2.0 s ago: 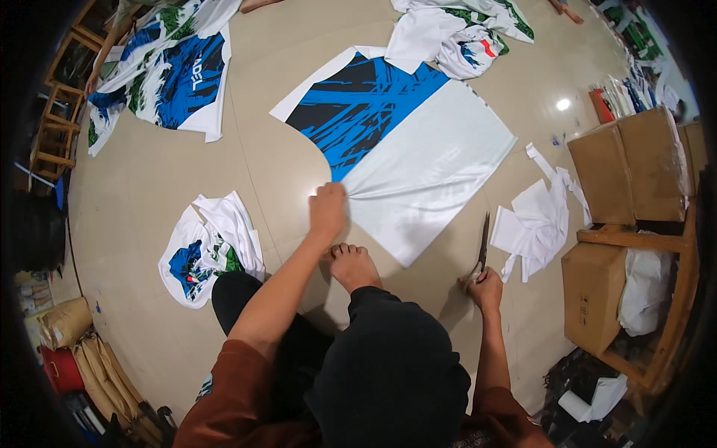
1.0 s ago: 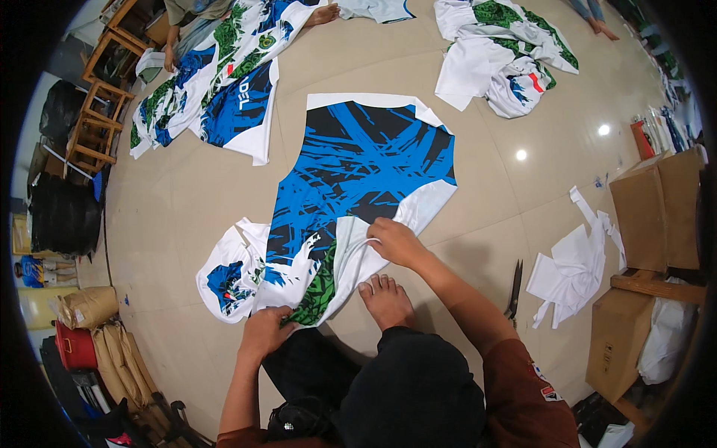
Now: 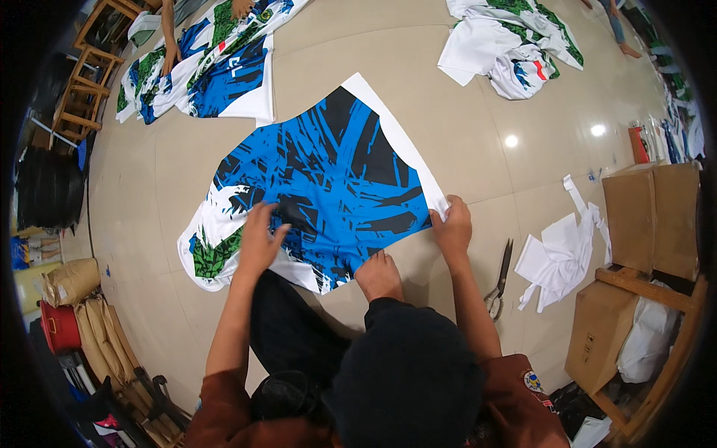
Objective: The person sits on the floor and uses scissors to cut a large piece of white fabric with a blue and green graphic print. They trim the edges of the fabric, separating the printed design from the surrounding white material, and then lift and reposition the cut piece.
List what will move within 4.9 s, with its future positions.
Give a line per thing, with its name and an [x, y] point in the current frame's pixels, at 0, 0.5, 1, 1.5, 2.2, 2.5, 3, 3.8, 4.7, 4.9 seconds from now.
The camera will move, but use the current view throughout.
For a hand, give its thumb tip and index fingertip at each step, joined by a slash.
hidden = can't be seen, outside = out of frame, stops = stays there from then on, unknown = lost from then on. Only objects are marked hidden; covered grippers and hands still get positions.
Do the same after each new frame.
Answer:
white fabric panel with blue, black and green print: [311, 188] [313, 190] [307, 192] [307, 192] [301, 191] [301, 194] stops
large tailor's scissors: [501, 284] [501, 284] [502, 283] [498, 285] [439, 273] [435, 270] [420, 252] stops
left hand: [284, 229]/[272, 209] [305, 236]/[283, 200] [400, 240]/[398, 208] [394, 227]/[393, 194] [312, 160]/[290, 140] [392, 227]/[386, 198] [393, 229]/[397, 210] [393, 230]/[398, 212] [403, 225]/[406, 217] [401, 223]/[407, 217]
right hand: [432, 211]/[447, 199] [433, 205]/[443, 196] [493, 305]/[504, 296] [486, 303]/[493, 299] [437, 301]/[447, 300] [433, 297]/[438, 299] [421, 278]/[427, 280] stops

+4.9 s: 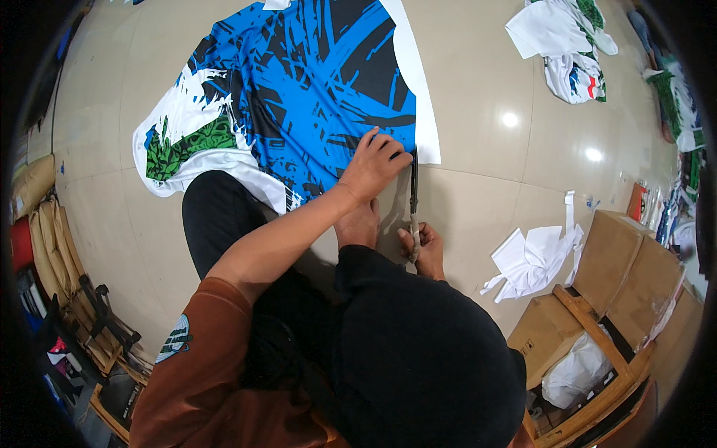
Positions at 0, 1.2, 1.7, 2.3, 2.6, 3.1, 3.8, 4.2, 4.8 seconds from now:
large tailor's scissors: [413, 205] [414, 209] [416, 196] [417, 195] [417, 184] [415, 183] [418, 179] [417, 184] [416, 185]
right hand: [399, 231]/[405, 232] [400, 236]/[407, 239] [403, 223]/[409, 225] [404, 221]/[411, 227] [405, 208]/[413, 217] [402, 208]/[410, 215] [405, 204]/[413, 211] [403, 210]/[411, 215] [402, 212]/[409, 216]

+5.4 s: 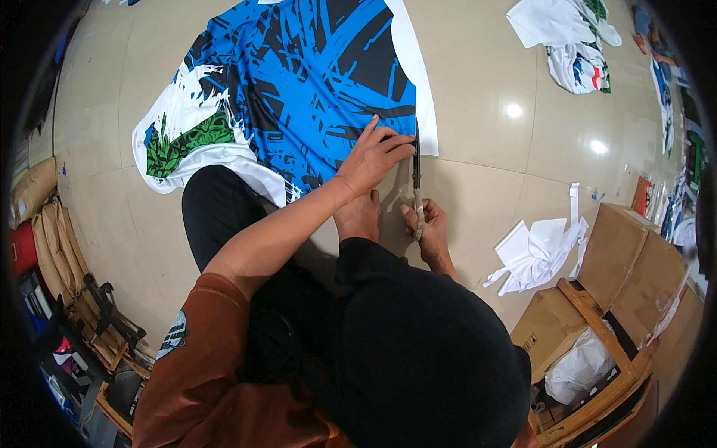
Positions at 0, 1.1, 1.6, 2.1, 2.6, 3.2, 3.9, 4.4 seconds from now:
large tailor's scissors: [417, 179] [417, 182] [418, 171] [419, 170] [419, 164] [422, 155] [422, 150] [422, 143]
right hand: [403, 207]/[410, 211] [403, 210]/[410, 214] [406, 198]/[415, 206] [405, 196]/[414, 203] [405, 191]/[412, 196] [408, 182]/[416, 190] [408, 178]/[416, 183] [409, 170]/[416, 176]

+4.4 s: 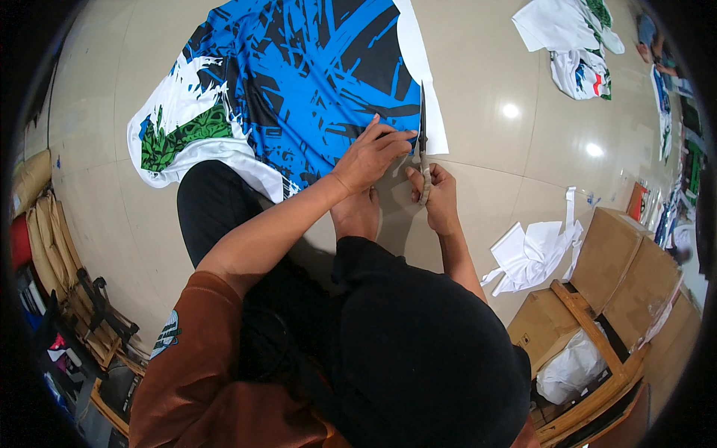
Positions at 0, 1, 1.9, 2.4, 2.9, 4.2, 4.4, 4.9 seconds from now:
large tailor's scissors: [422, 142] [422, 139] [460, 120] [459, 120] [458, 120] [446, 120] [444, 122] [445, 129]
left hand: [395, 156]/[404, 148] [396, 157]/[404, 149] [380, 114]/[366, 73] unknown
right hand: [408, 169]/[415, 175] [407, 166]/[413, 170] [473, 150]/[483, 147] [473, 151]/[486, 145] [478, 153]/[483, 147] [454, 152]/[467, 153] [450, 155]/[462, 156] [449, 159]/[461, 160]

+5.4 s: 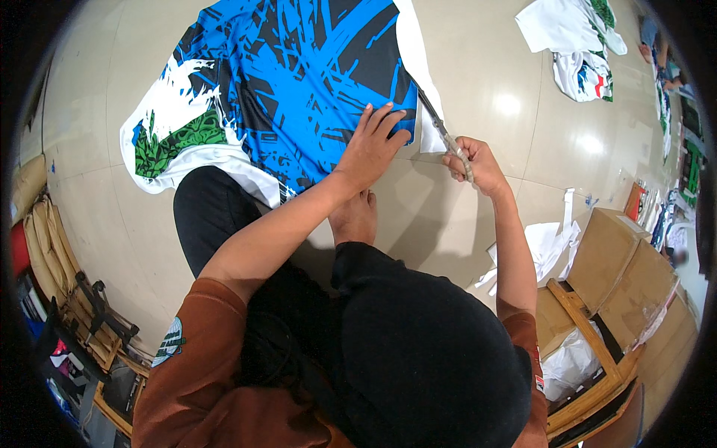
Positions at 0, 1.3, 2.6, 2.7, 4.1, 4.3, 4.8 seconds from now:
large tailor's scissors: [439, 124] [438, 129] [429, 125] [428, 122] stops
right hand: [445, 160]/[455, 161] [442, 164]/[451, 166] [426, 157]/[434, 159] [425, 154]/[434, 157] [415, 141]/[425, 145] [414, 141]/[424, 145] [412, 136]/[422, 139]

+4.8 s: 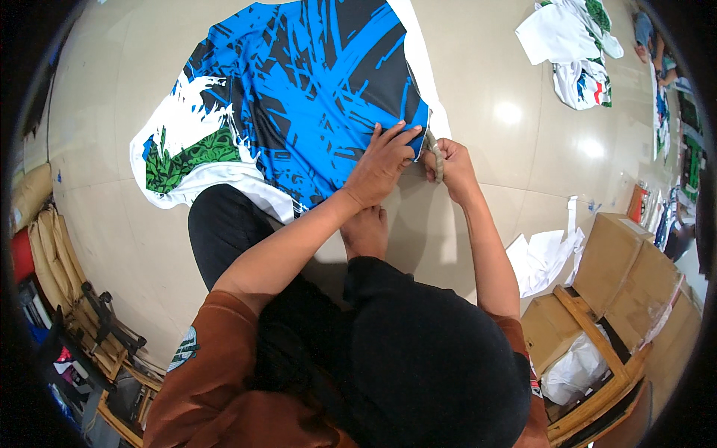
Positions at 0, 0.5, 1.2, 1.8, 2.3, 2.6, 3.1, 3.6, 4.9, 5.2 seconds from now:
white fabric panel with blue, black and green print: [292, 112] [292, 110] [292, 110] [289, 111] [287, 110] [287, 110] [286, 107] [284, 105] [278, 101] [277, 101]
large tailor's scissors: [430, 137] [429, 137] [429, 139] [427, 138] [427, 139] [425, 142] [416, 123] [410, 119] [402, 122] [401, 118]
left hand: [405, 161]/[409, 155] [407, 160]/[409, 154] [407, 159]/[408, 154] [408, 160]/[407, 155] [407, 159]/[406, 154] [405, 159]/[406, 153] [388, 134]/[387, 126] [378, 123]/[374, 112] [358, 101]/[359, 94] [356, 99]/[357, 93]
right hand: [420, 153]/[429, 156] [418, 152]/[426, 155] [414, 146]/[418, 147] [411, 142]/[416, 143] [412, 145]/[419, 147] [410, 147]/[416, 147] [403, 140]/[412, 145] [397, 137]/[405, 140] [384, 123]/[391, 131] [383, 117]/[388, 124]

